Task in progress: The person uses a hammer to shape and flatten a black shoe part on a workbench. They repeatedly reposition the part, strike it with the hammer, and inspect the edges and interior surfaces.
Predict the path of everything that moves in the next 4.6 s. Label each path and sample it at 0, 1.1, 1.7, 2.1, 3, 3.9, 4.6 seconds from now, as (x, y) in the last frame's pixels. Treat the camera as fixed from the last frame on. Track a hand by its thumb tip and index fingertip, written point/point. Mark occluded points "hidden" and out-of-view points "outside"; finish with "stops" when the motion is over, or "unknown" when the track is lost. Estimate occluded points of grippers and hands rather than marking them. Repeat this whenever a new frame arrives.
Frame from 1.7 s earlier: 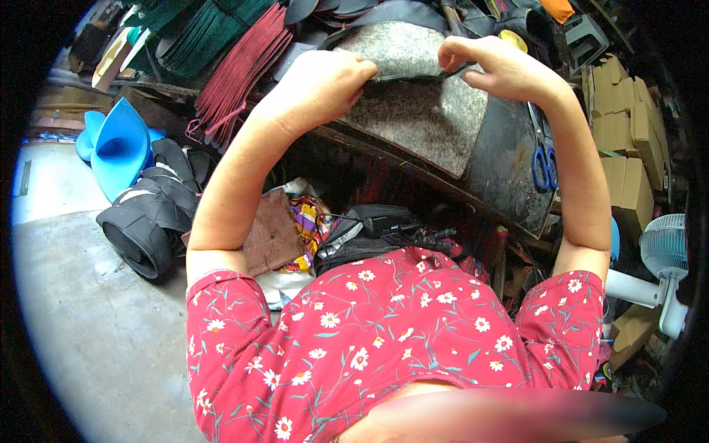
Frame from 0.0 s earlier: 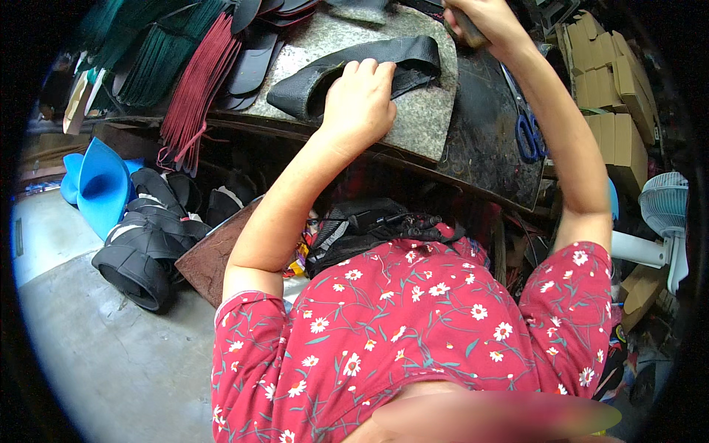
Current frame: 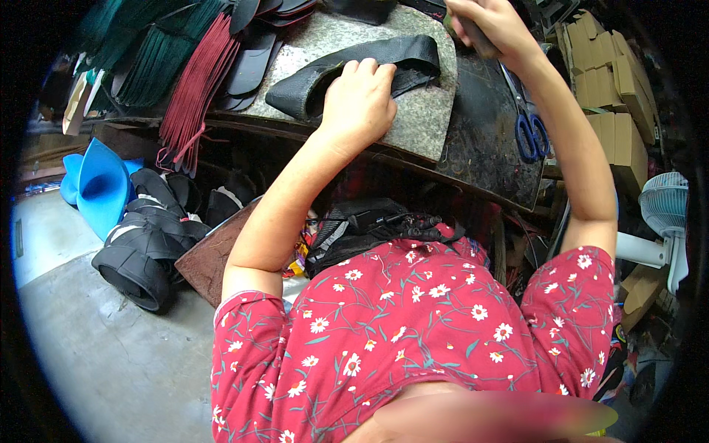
black leather shoe upper: (354, 66) (343, 84) (339, 83) (332, 84) (332, 85) (345, 82) (345, 75)
wooden-handled hammer: (472, 29) (446, 50) (449, 52) (447, 53) (447, 64) stops
left hand: (392, 97)/(391, 73) (454, 199)/(461, 171) (421, 105)/(421, 98) (418, 98)/(416, 86) (410, 102)/(411, 91) (434, 177)/(435, 167) (389, 103)/(386, 91)
right hand: (449, 3)/outside (470, 76)/(458, 45) (472, 74)/(461, 39) (470, 80)/(459, 44) (474, 96)/(465, 58) stops

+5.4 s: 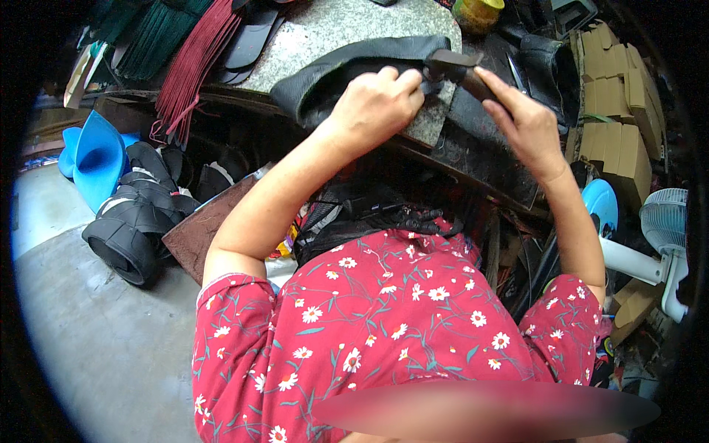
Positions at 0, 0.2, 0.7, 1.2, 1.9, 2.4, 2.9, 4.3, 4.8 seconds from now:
black leather shoe upper: (352, 69) (357, 62) (361, 65) (362, 64) (366, 61) (374, 52) (372, 56) (361, 50) (361, 51)
wooden-handled hammer: (463, 75) (501, 55) (505, 53) (459, 89) (467, 89) (470, 70) (468, 64) (450, 78) (468, 51)
left hand: (405, 100)/(408, 93) (409, 90)/(414, 84) (388, 106)/(396, 99) (390, 105)/(397, 98) (393, 99)/(397, 95) (381, 99)/(384, 92) (385, 108)/(391, 99) (378, 104)/(385, 97) (379, 102)/(382, 98)
right hand: (487, 98)/(482, 63) (507, 90)/(509, 56) (513, 92)/(515, 57) (483, 102)/(481, 65) (486, 108)/(487, 73) (489, 100)/(488, 70) (486, 96)/(484, 62) (471, 93)/(468, 60) (479, 86)/(478, 52)

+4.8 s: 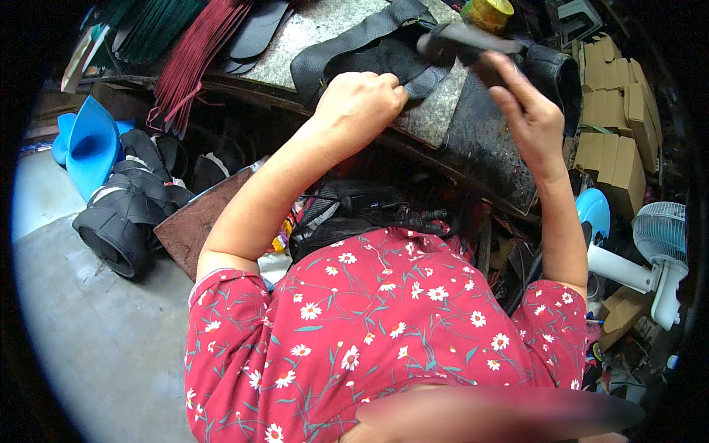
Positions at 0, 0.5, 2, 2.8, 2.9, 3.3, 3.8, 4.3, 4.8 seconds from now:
black leather shoe upper: (372, 50) (377, 38) (387, 36) (388, 49) (385, 46) (395, 28) (396, 41) (398, 48) (390, 78)
wooden-handled hammer: (479, 58) (459, 73) (451, 58) (494, 32) (449, 64) (447, 62) (472, 62) (442, 88) (495, 59)
left hand: (386, 102)/(389, 98) (400, 86)/(398, 81) (377, 91)/(375, 87) (388, 113)/(388, 107) (387, 112)/(387, 108) (393, 84)/(391, 81) (392, 107)/(400, 102) (386, 71)/(392, 58) (422, 65)/(425, 47)
right hand: (487, 93)/(488, 60) (481, 92)/(483, 60) (469, 87)/(466, 57) (486, 78)/(488, 45) (472, 88)/(472, 55) (470, 86)/(468, 55) (491, 87)/(495, 50) (459, 115)/(457, 86) (480, 105)/(478, 73)

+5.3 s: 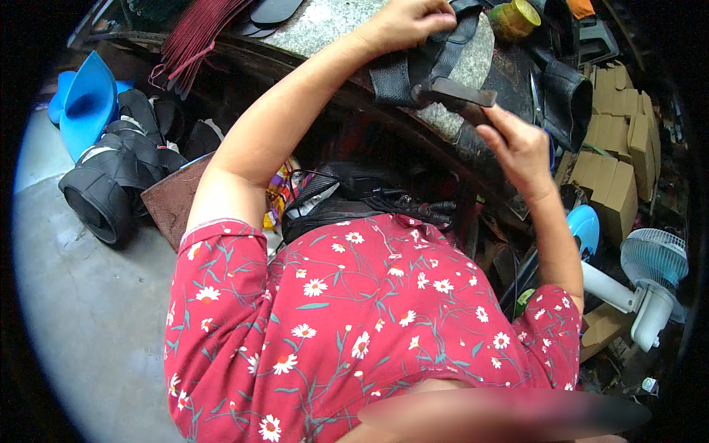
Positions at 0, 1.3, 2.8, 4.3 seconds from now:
black leather shoe upper: (415, 60) (430, 24) (391, 158) (415, 91)
wooden-handled hammer: (465, 105) (503, 44) (543, 88) (543, 88)
left hand: (450, 24)/(449, 19) outside (349, 126)/(399, 110) (392, 47)/(410, 27)
right hand: (482, 125)/(487, 91) (502, 74)/(506, 50) (446, 141)/(432, 130) (452, 69)/(449, 50)

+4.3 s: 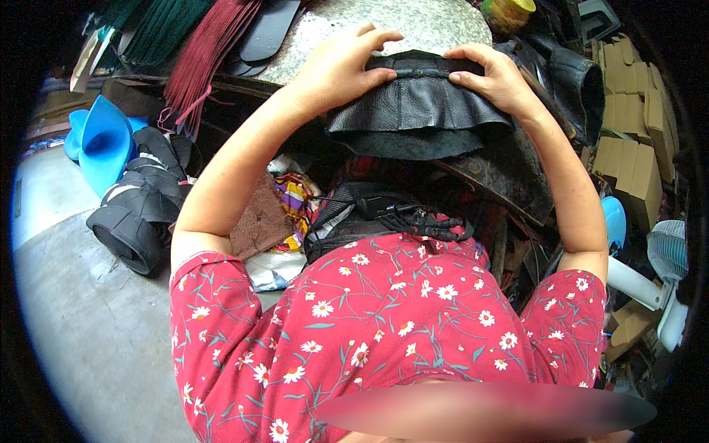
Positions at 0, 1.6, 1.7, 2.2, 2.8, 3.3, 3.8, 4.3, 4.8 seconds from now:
black leather shoe upper: (417, 105) (421, 110) (416, 111) (418, 115) (428, 116) (421, 115) (435, 125) (421, 116) (406, 111)
left hand: (385, 64)/(400, 39) (390, 81)/(410, 71) (389, 76)/(414, 64) (389, 82)/(420, 78) (393, 92)/(406, 89) (411, 84)/(409, 68) (417, 90)/(407, 81) (435, 84)/(423, 78) (407, 83)/(399, 79)
right hand: (452, 76)/(445, 55) (459, 75)/(447, 56) (457, 81)/(447, 63) (464, 84)/(446, 70) (466, 78)/(446, 70) (453, 88)/(456, 84) (464, 98)/(467, 99) (466, 82)/(454, 92) (467, 92)/(465, 75)

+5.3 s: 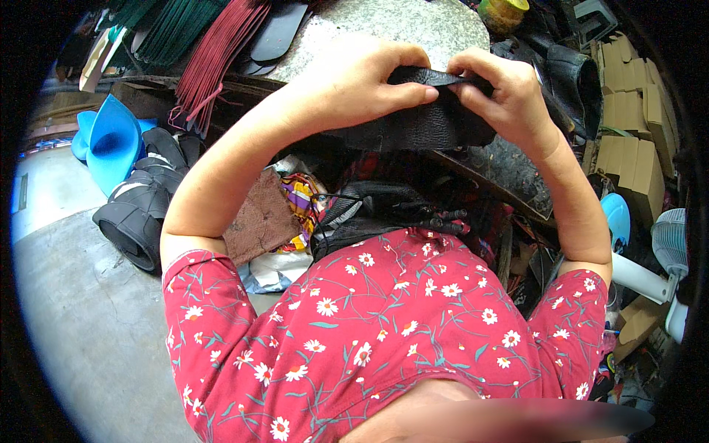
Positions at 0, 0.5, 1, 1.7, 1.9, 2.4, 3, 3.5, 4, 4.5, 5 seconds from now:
black leather shoe upper: (419, 117) (408, 115) (424, 116) (415, 107) (413, 115) (449, 100) (451, 114) (456, 108) (443, 128) (437, 120) (460, 114)
left hand: (429, 95)/(421, 67) (425, 79)/(422, 79) (439, 83)/(428, 85) (438, 77)/(420, 83) (444, 79)/(421, 84) (427, 93)/(431, 69) (370, 82)/(392, 76) (424, 76)/(433, 52) (407, 95)/(430, 89) (416, 90)/(432, 72) (430, 94)/(405, 77)
right hand: (454, 86)/(452, 67) (477, 90)/(476, 76) (487, 87)/(480, 72) (460, 71)/(459, 69) (459, 72)/(461, 70) (475, 63)/(475, 73) (483, 84)/(479, 97) (461, 58)/(452, 73) (453, 84)/(446, 97) (451, 73)/(446, 86) (452, 60)/(443, 62)

